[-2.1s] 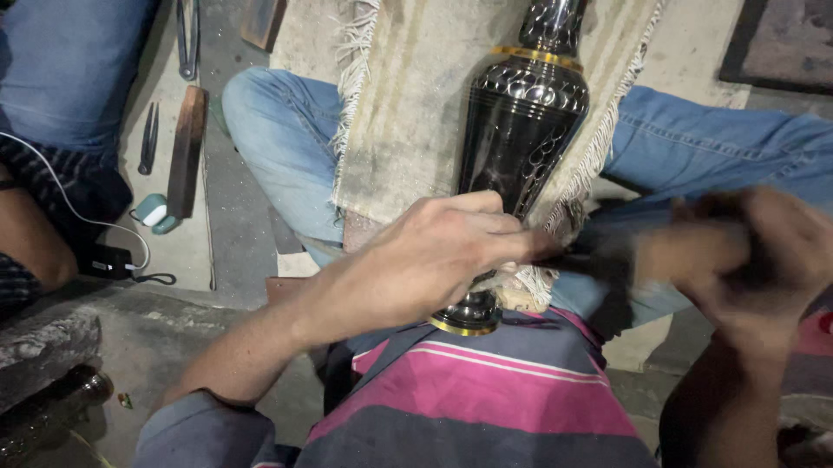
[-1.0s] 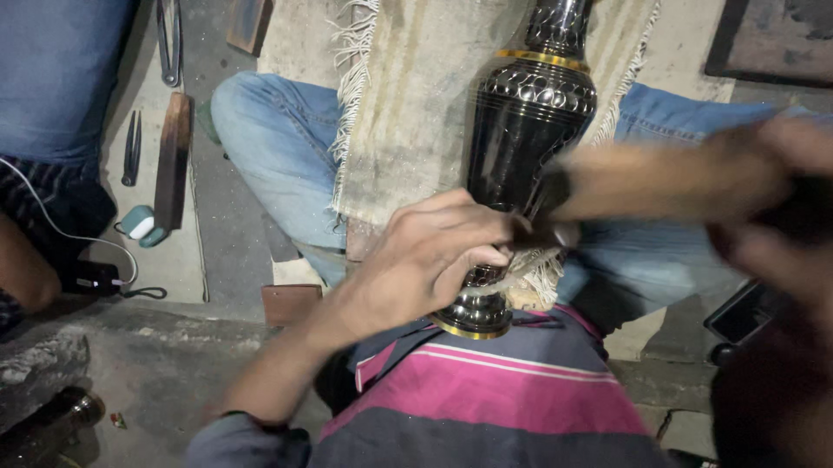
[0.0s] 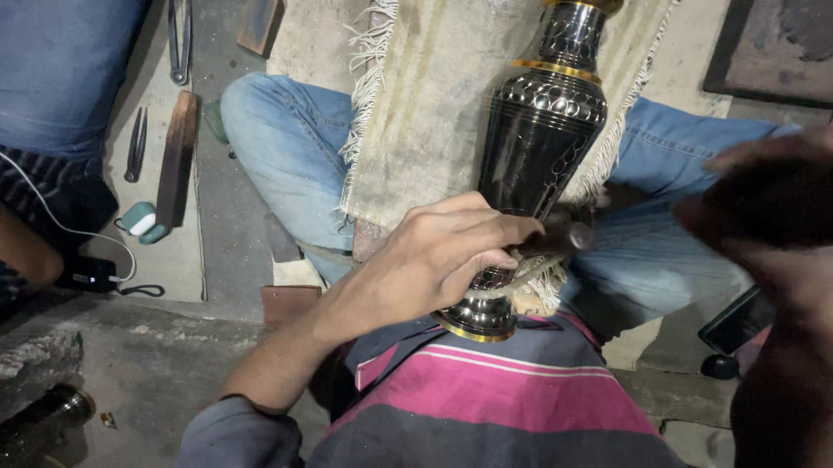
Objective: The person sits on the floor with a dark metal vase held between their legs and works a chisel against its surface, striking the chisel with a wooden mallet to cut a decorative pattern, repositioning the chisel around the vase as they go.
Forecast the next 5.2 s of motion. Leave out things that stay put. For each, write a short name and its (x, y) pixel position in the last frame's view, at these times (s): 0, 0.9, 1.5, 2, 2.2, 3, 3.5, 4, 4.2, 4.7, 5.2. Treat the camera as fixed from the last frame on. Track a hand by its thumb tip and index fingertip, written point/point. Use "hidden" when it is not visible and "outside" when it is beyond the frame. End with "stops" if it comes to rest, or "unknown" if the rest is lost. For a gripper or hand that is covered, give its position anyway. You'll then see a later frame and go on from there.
dark metal chisel: (549, 242) (568, 267) (547, 275) (494, 223) (472, 226) (468, 196) (455, 198) (482, 213) (527, 202) (608, 246) (610, 256)
wooden mallet stick: (768, 202) (761, 235) (790, 228) (566, 152) (521, 156) (725, 123) (473, 131) (503, 143) (706, 40) (778, 221) (796, 241)
left hand: (507, 265)/(535, 226) (494, 259)/(559, 238) (483, 256)/(540, 250) (481, 248)/(485, 221) (475, 246)/(477, 239) (493, 214)/(476, 194) (486, 218)/(463, 207) (493, 223)/(485, 214) (511, 222)/(513, 191) (517, 227)/(598, 222) (503, 230)/(586, 224)
right hand: (670, 223)/(735, 158) (719, 225)/(757, 211) (702, 236)/(759, 200) (691, 200)/(671, 119) (619, 180)/(602, 83) (596, 156)/(634, 131) (607, 174)/(598, 64) (623, 137)/(620, 51) (670, 135)/(694, 76) (732, 206)/(758, 207) (729, 208)/(765, 190)

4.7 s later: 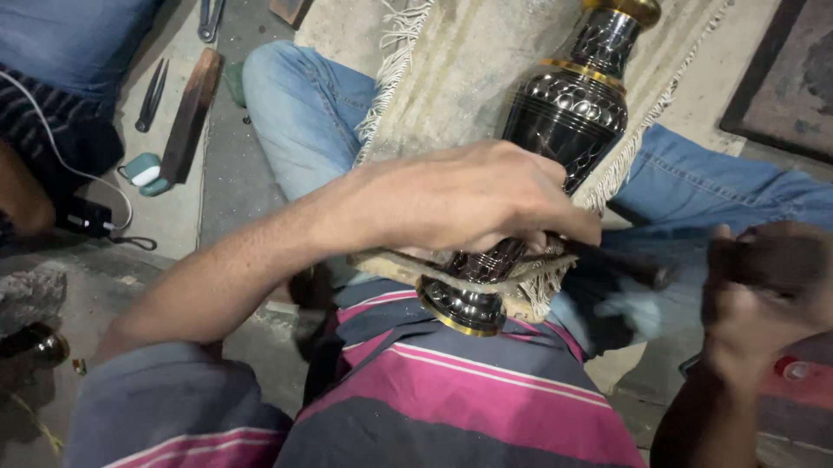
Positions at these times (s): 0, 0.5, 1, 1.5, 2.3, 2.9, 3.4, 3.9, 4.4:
dark metal chisel: (608, 259) (608, 270) (513, 214) (538, 160) (594, 245) (549, 191) (494, 181) (463, 188) (459, 219)
wooden mallet stick: (774, 264) (790, 285) (631, 165) (724, 177) hidden hidden (587, 96) (394, 80) (419, 176)
left hand: (521, 229)/(602, 234) (506, 230)/(589, 235) (507, 224)/(509, 207) (514, 206)/(530, 140) (514, 212)/(594, 220) (510, 213)/(532, 181) (495, 205)/(496, 193) (485, 215)/(485, 200) (490, 232)/(476, 230)
right hand: (731, 244)/(757, 248) (729, 245)/(766, 231) (728, 207)/(732, 130) (616, 196)/(657, 170) (767, 217)/(772, 213) (730, 154)/(744, 133) (708, 137)/(689, 74) (557, 120)/(554, 47) (514, 159)/(513, 78)

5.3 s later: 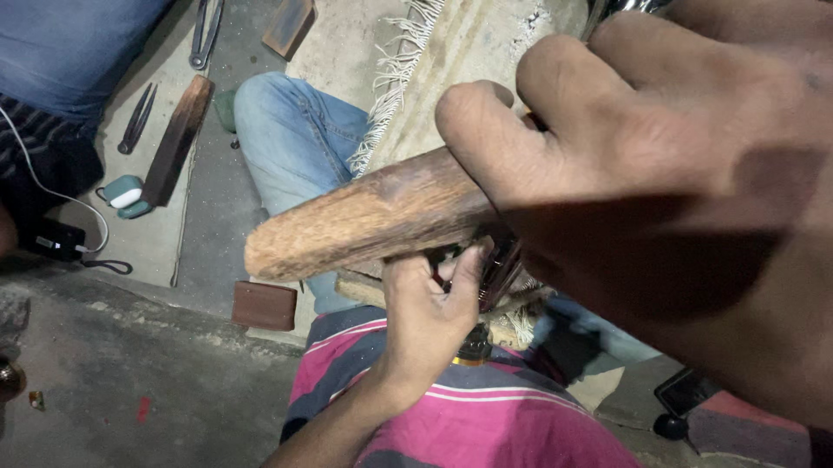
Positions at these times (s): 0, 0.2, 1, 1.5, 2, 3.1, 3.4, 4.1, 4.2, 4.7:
dark metal chisel: (438, 244) (437, 243) (470, 232) (502, 221) (565, 243) (445, 287) (423, 236) (436, 229) (434, 227) (442, 230)
wooden mallet stick: (397, 211) (398, 203) (450, 174) (592, 139) (775, 195) (711, 25) outside (510, 145) (424, 147) (421, 161)
left hand: (476, 248)/(475, 240) (483, 242)/(477, 239) (475, 250)/(476, 245) (500, 246)/(495, 233) (500, 266)/(537, 232) (467, 287)/(463, 277) (453, 253)/(443, 230) (478, 244)/(464, 232) (472, 244)/(460, 229) (477, 249)/(468, 235)
right hand: (530, 179)/(532, 120) (514, 174)/(508, 92) (579, 202)/(550, 93) (706, 198)/(679, 142) (687, 218)/(741, 193) (681, 0)/outside outside (604, 211)/(619, 128) (567, 200)/(576, 113) (557, 179)/(540, 102)

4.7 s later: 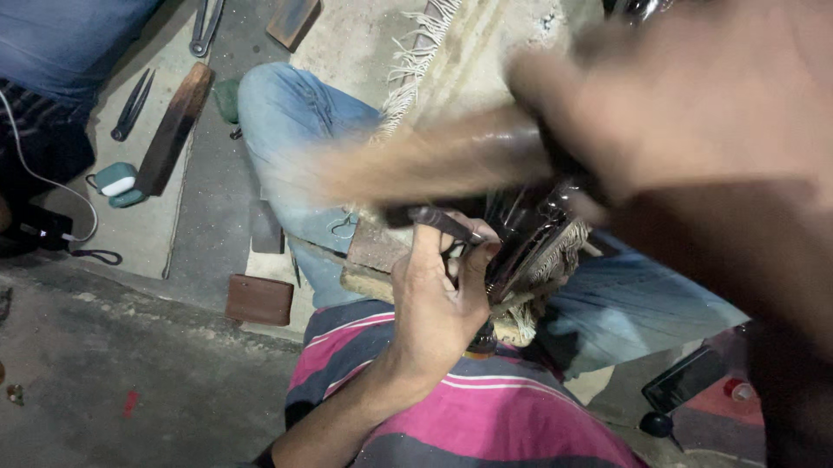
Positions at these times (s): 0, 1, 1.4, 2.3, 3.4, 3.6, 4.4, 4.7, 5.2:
dark metal chisel: (449, 226) (539, 222) (587, 256) (564, 328) (518, 221) (517, 221) (463, 225) (451, 225) (447, 231)
wooden mallet stick: (436, 156) (758, 126) (790, 245) (676, 358) (676, 89) (747, 100) (490, 149) (433, 133) (446, 140)
left hand: (483, 246)/(475, 232) (486, 259)/(519, 217) (503, 264)/(563, 235) (505, 285)/(558, 296) (482, 243)/(509, 212) (492, 248)/(507, 216) (480, 248)/(475, 237) (479, 249)/(469, 239) (479, 254)/(467, 240)
right hand: (570, 178)/(557, 102) (697, 226)/(707, 175) (689, 247)/(729, 223) (691, 279)/(734, 292) (688, 209)/(659, 127) (683, 220)/(658, 135) (598, 167)/(569, 78) (567, 152)/(543, 70) (600, 189)/(588, 106)

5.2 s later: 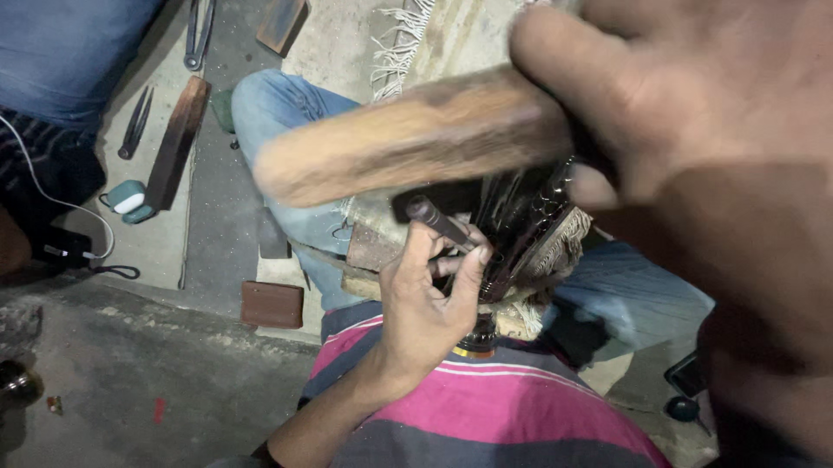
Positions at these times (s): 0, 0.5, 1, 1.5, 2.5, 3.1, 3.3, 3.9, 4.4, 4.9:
dark metal chisel: (445, 227) (522, 188) (565, 247) (553, 262) (492, 202) (452, 196) (445, 202) (469, 213) (548, 225) (573, 279)
wooden mallet stick: (429, 137) (730, 214) (775, 236) (808, 263) (736, 53) (441, 58) (455, 68) (539, 128) (791, 166) (800, 248)
left hand: (479, 249)/(466, 235) (499, 232)/(514, 184) (512, 242)/(563, 230) (485, 248)/(551, 237) (487, 234)/(497, 210) (472, 231)/(471, 217) (470, 234)/(468, 222) (492, 238)/(482, 209) (501, 248)/(526, 216) (476, 257)/(555, 255)
right hand: (594, 176)/(573, 90) (614, 214)/(675, 183) (722, 240)/(781, 218) (736, 237)/(770, 224) (649, 160)/(646, 68) (580, 115)/(543, 37) (578, 118)/(538, 43) (662, 156)/(624, 73) (746, 217)/(766, 176) (722, 239)/(769, 247)

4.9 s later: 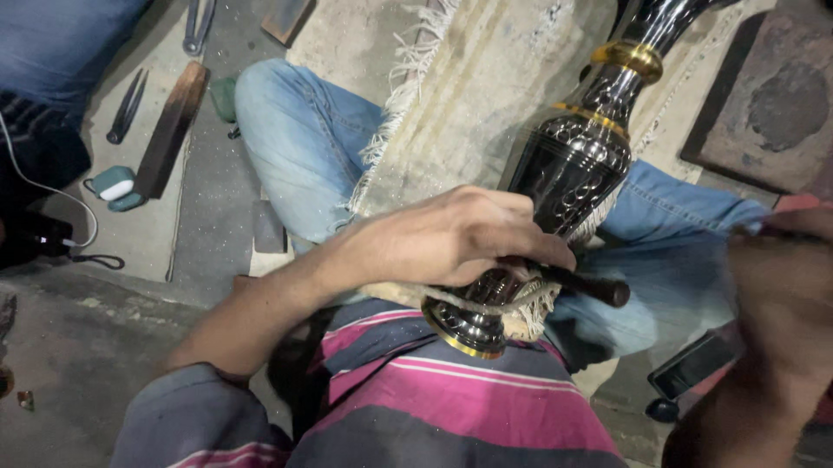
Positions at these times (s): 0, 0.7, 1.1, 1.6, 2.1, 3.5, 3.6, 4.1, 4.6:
dark metal chisel: (581, 283) (475, 135) (459, 167) (438, 181) (439, 182) (483, 195) (487, 190) (474, 186) (512, 188)
wooden mallet stick: (787, 260) (754, 239) (736, 203) (485, 103) hidden (562, 121) (480, 63) (459, 40) (590, 124)
left hand: (484, 259)/(564, 259) (493, 186)/(494, 154) (496, 208)/(481, 177) (490, 207)/(461, 192) (489, 206)/(465, 184) (500, 217)/(496, 202) (503, 219)/(502, 204) (499, 215)/(497, 198) (508, 219)/(511, 200)
right hand: (714, 249)/(758, 258) (639, 244)/(689, 224) (609, 201)/(660, 181) (638, 155)/(586, 63) unknown

